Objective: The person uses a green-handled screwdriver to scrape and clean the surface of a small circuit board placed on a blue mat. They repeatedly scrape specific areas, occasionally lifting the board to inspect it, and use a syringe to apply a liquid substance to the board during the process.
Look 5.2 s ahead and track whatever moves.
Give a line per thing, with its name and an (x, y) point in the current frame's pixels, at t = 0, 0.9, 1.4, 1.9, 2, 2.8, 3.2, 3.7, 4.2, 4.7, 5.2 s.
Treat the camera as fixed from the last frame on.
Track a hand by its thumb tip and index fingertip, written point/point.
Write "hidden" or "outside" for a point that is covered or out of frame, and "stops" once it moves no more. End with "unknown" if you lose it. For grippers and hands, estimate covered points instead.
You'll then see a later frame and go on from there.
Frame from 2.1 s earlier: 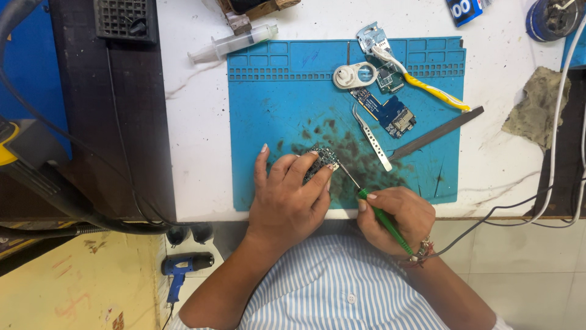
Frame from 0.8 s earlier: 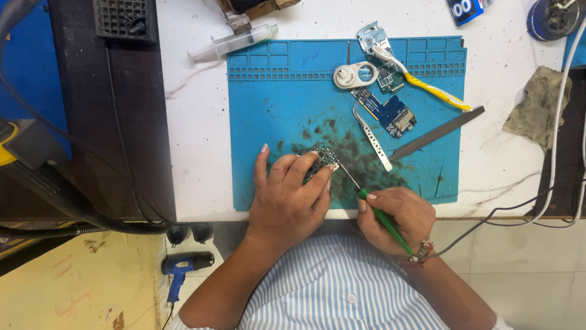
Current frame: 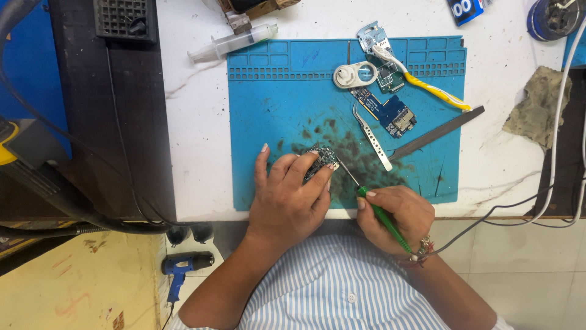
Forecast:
small green circuit board: (320, 161) (320, 162) (320, 161) (320, 156) (314, 149) (319, 144) (318, 141) stops
left hand: (325, 185)/(328, 166) (325, 186)/(328, 167) (326, 185)/(328, 166) (297, 180)/(318, 167) (290, 175)/(311, 162) (321, 182)/(317, 172) (322, 172)/(315, 162) (326, 186)/(321, 168) stops

